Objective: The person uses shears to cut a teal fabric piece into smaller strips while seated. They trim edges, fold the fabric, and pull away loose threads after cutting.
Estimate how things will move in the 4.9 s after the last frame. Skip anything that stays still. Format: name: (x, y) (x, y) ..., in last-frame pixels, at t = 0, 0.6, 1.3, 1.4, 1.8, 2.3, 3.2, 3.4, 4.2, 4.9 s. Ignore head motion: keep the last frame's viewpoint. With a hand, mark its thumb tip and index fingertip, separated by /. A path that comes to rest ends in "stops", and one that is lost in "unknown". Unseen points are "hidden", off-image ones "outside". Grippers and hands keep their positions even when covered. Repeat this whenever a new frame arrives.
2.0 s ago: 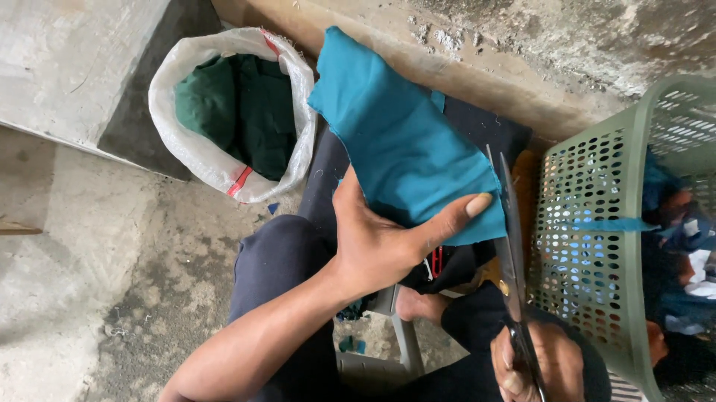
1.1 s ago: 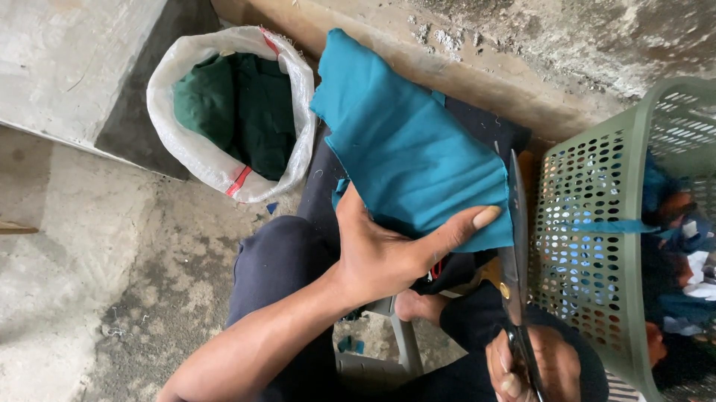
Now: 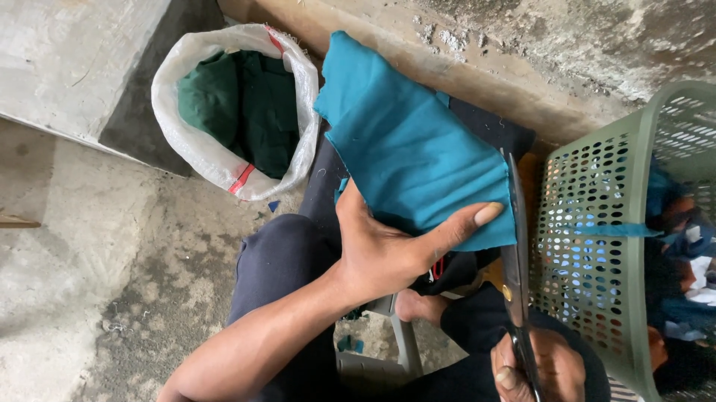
teal fabric piece: (408, 147) (406, 147) (572, 25) (563, 38) (516, 106) (529, 81) outside outside outside outside
large black-handled shears: (516, 295) (514, 295) outside outside (708, 2) (663, 55) (535, 182) (527, 182) stops
left hand: (486, 206)/(450, 167) (481, 202)/(443, 156) (626, 98)/(614, 53) (603, 107)/(602, 75) (539, 74)/(546, 95) (569, 112)/(593, 90) (570, 54)/outside (563, 55)/outside (558, 51)/outside (553, 50)/(512, 3)
right hand: (496, 364)/(503, 371) (491, 358)/(504, 381) (632, 105)/(648, 130) (613, 97)/(654, 122) (553, 120)/(597, 132) (542, 150)/(577, 159) (529, 262)/(515, 253) (519, 262)/(507, 254) (512, 262)/(506, 258) (509, 264)/(508, 259)

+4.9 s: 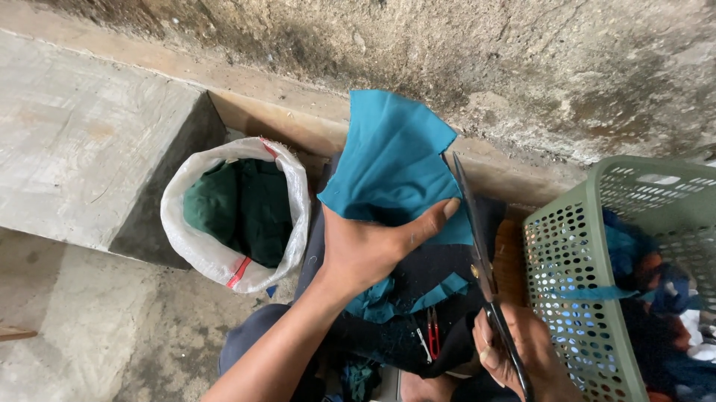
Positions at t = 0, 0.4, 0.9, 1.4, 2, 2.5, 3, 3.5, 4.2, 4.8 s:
teal fabric piece: (393, 165) (395, 166) (400, 167) (399, 166) (401, 169) (405, 176) stops
large black-handled shears: (483, 271) (484, 274) (485, 274) (485, 276) (493, 286) (508, 300) stops
left hand: (450, 199)/(420, 165) (452, 202)/(423, 171) (459, 202)/(433, 171) (458, 202)/(433, 178) (460, 211)/(436, 183) (465, 225)/(433, 193) (469, 227)/(450, 196) (466, 229)/(443, 198) stops
right hand: (479, 350)/(483, 343) (476, 351)/(484, 348) (479, 348)/(483, 347) (476, 351)/(485, 351) (492, 372)/(503, 357) (564, 384)/(522, 375) (574, 388)/(519, 376) (562, 375)/(513, 370) (527, 373)/(517, 371) (538, 373)/(515, 369)

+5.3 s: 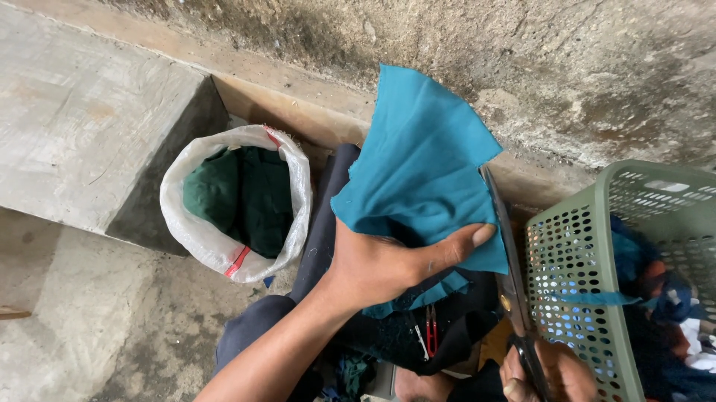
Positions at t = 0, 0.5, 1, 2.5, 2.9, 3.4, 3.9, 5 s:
teal fabric piece: (422, 169) (422, 169) (490, 218) (488, 244) (495, 235) (505, 224) (487, 238) (441, 289)
large black-handled shears: (514, 303) (518, 302) (677, 257) (665, 217) outside outside outside (628, 200)
left hand: (485, 227)/(458, 189) (483, 227)/(454, 185) (535, 266)/(526, 240) (473, 273)/(484, 262) (450, 261)/(478, 224) (461, 283)/(480, 245) (454, 235)/(462, 232) (431, 308)/(434, 291)
right hand: (504, 378)/(517, 377) (567, 391)/(547, 388) (541, 305)/(565, 338) (607, 271)/(593, 270) (608, 256)/(626, 279) (617, 262)/(652, 289) (591, 256)/(628, 287) (525, 270)/(562, 283)

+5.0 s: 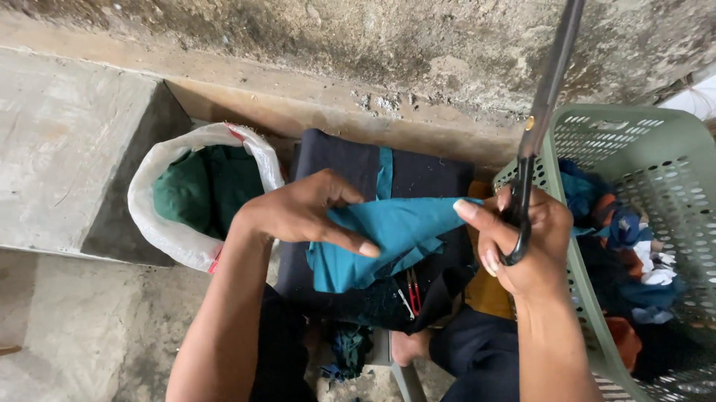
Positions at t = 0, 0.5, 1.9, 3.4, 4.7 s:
teal fabric piece: (389, 234) (426, 175) (407, 170) (390, 252) (438, 196)
large black-handled shears: (535, 127) (618, 128) (610, 140) (516, 141) (526, 174)
left hand: (378, 250)/(382, 236) (353, 146)/(356, 145) (382, 138)/(379, 108) (438, 236)/(436, 234) (470, 233)/(484, 241)
right hand: (462, 207)/(494, 212) (513, 187)/(544, 202) (496, 194)/(525, 209) (452, 222)/(484, 226) (468, 177)/(473, 196)

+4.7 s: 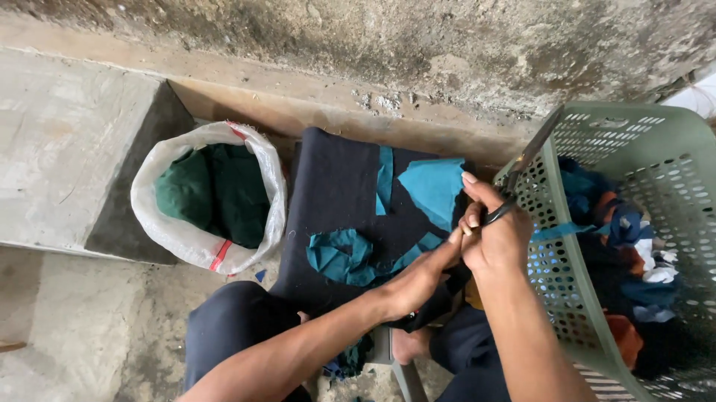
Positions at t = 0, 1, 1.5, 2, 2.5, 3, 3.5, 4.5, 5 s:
teal fabric piece: (434, 190) (406, 159) (398, 170) (333, 147) (328, 159) (339, 160) (347, 162) (409, 201) (442, 221)
large black-handled shears: (521, 168) (537, 152) (576, 150) (454, 235) (449, 253) (468, 259) (472, 259) (544, 160) (518, 137)
left hand: (464, 225)/(480, 235) (448, 173)/(438, 180) (448, 192)/(443, 170) (397, 181)/(395, 165) (395, 177)/(423, 186) (405, 190)/(442, 185) (402, 203)/(442, 188) (444, 206)/(451, 216) (445, 235)/(429, 143)
right hand: (464, 171)/(469, 190) (455, 184)/(470, 202) (478, 205)/(493, 223) (443, 310)/(433, 288) (443, 333)/(435, 300) (478, 314)/(459, 312) (476, 294)/(465, 315) (468, 216)/(490, 223) (478, 214)/(494, 212)

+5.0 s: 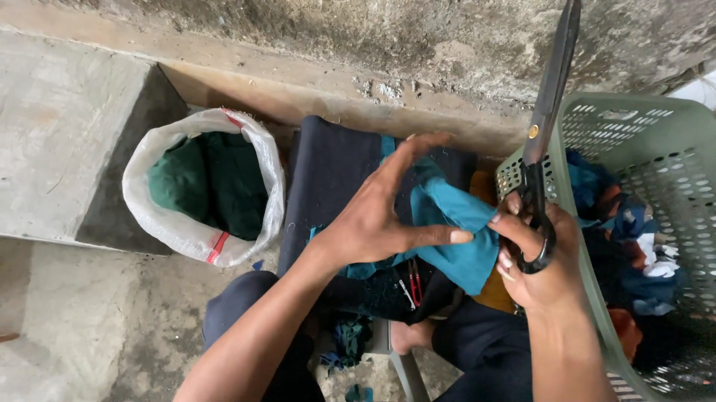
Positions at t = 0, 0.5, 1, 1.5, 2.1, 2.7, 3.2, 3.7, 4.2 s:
teal fabric piece: (453, 221) (427, 237) (393, 216) (423, 218) (409, 181) (423, 253) (413, 242) (404, 233) (406, 235)
large black-handled shears: (538, 134) (513, 139) (488, 150) (571, 122) (519, 140) (500, 144) (499, 152) (510, 170) (541, 157)
left hand: (463, 242)/(447, 141) (437, 176)/(389, 205) (371, 123)/(396, 171) (346, 134)/(432, 168) (367, 182)/(395, 165) (442, 256)/(435, 243) (463, 241)/(423, 235) (442, 241)/(407, 218) (445, 247)/(407, 225)
right hand: (492, 215)/(509, 213) (468, 233)/(501, 231) (446, 245)/(480, 239) (495, 191)/(521, 199) (474, 230)/(501, 223) (468, 239)/(492, 230) (467, 250)/(493, 240) (474, 265)/(502, 260) (476, 252)/(507, 250)

